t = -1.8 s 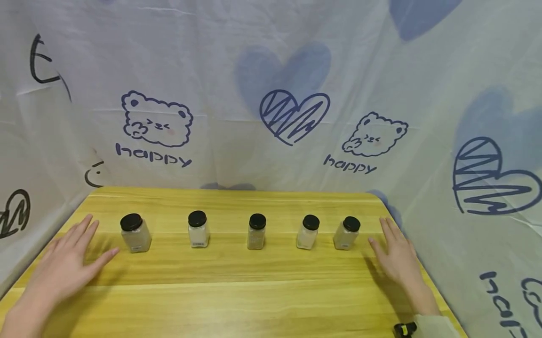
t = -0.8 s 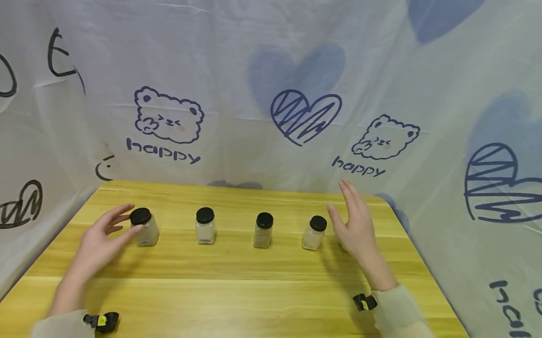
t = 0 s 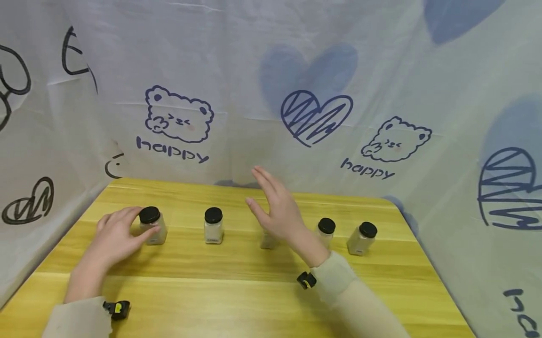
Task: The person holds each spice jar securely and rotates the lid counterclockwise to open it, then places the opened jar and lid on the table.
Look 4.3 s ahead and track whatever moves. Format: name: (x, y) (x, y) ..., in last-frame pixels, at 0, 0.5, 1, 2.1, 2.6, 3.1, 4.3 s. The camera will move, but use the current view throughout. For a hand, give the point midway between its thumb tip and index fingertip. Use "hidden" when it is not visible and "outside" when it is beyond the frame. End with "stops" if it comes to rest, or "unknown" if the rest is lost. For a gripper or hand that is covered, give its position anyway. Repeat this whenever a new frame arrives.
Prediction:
right hand: (249, 183) (203, 189) (173, 196) (156, 212) stops

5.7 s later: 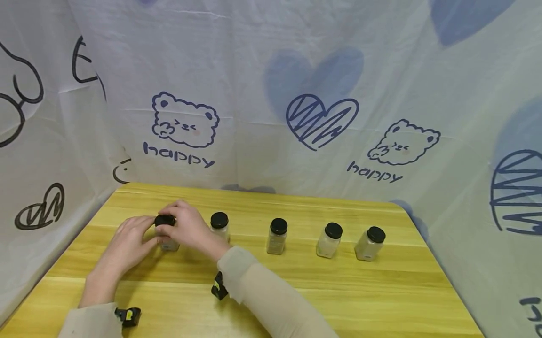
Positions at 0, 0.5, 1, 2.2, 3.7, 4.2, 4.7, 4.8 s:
right hand: (162, 218) (162, 216) (163, 216) (162, 217) (163, 216) (163, 215) (168, 210) (170, 210)

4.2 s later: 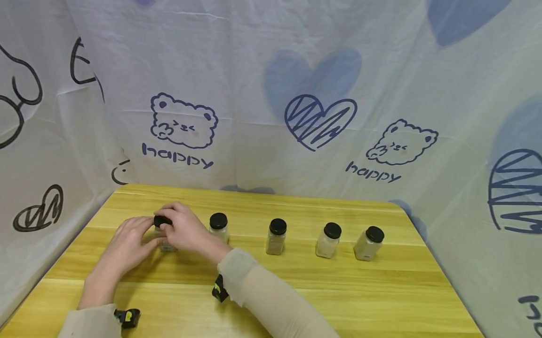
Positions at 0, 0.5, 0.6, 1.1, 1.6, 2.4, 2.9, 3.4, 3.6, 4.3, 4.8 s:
black screw-on jar lid: (163, 221) (168, 215) (171, 216) (178, 235) (168, 262) (160, 284) (151, 289) (147, 287) stops
left hand: (168, 226) (168, 226) (168, 226) (169, 226) (169, 226) (169, 226) (169, 226) (162, 218) (162, 214) (211, 219) (216, 226)
right hand: (162, 216) (167, 211) (169, 211) (176, 231) (170, 259) (164, 279) (158, 283) (162, 275) (173, 259) (228, 215) (219, 216)

